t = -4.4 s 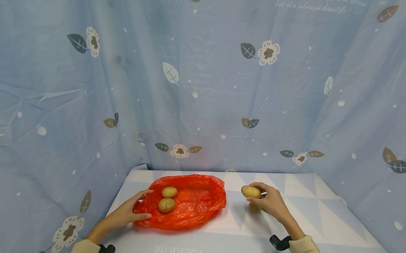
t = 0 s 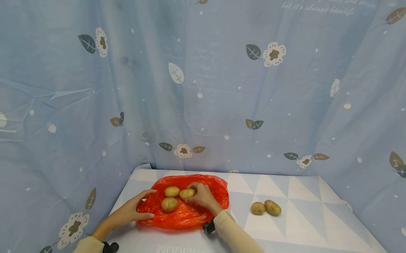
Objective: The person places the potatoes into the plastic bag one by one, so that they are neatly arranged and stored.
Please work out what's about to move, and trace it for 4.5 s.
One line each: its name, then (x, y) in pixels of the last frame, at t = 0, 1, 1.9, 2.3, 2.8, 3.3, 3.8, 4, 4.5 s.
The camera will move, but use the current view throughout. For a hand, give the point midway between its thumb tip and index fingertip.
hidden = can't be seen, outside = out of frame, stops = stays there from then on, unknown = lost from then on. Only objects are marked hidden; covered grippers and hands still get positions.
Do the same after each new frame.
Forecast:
right hand: (184, 195) (204, 184) (237, 188) (251, 194) (265, 198) (271, 205) (270, 207) stops

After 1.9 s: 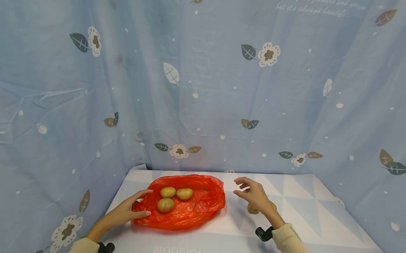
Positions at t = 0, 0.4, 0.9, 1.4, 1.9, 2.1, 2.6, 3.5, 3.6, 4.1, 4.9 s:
speckled oblong potato: (271, 207) (271, 207) (271, 207) (271, 207) (268, 206) (269, 206) (269, 205) (270, 204) (270, 203) (269, 200) (264, 198)
right hand: (233, 188) (247, 193) (261, 197) (267, 203) (266, 206) (265, 206) (263, 204) (266, 204) (266, 204) (266, 200) (259, 198)

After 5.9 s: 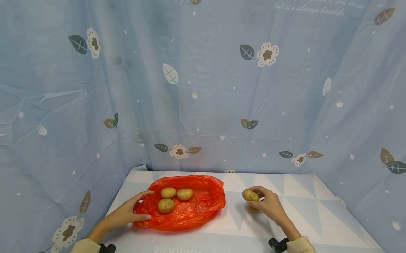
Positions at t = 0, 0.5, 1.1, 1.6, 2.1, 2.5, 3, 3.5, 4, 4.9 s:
speckled oblong potato: (251, 196) (244, 195) (235, 195) (228, 194) (220, 194) (213, 194) (204, 195) (195, 198) (187, 202) (182, 206)
right hand: (247, 196) (239, 196) (231, 196) (223, 195) (215, 195) (208, 196) (199, 197) (190, 199) (182, 203) (178, 208)

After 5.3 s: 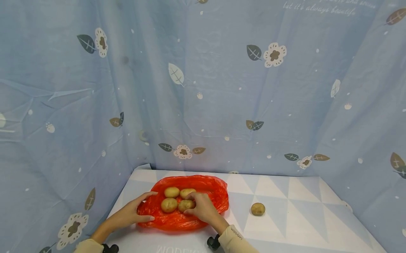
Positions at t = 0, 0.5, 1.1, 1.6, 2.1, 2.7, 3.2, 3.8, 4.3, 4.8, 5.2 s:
small round brownish potato: (258, 209) (258, 209) (258, 209) (258, 209) (258, 209) (258, 209) (259, 209) (257, 209) (257, 206) (256, 203) (253, 200)
right hand: (183, 206) (195, 196) (219, 192) (237, 197) (257, 200) (262, 207) (258, 209) (255, 209) (254, 206) (253, 203) (251, 201)

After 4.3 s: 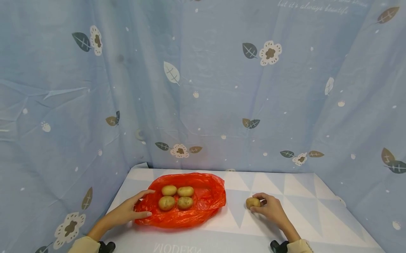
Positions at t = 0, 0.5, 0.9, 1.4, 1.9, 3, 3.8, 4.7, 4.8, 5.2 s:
small round brownish potato: (253, 203) (252, 200) (250, 197) (246, 196) (241, 194) (227, 193) (216, 192) (207, 192) (205, 193) (201, 194)
right hand: (250, 203) (249, 200) (247, 198) (244, 196) (238, 195) (224, 194) (212, 194) (203, 193) (202, 194) (197, 195)

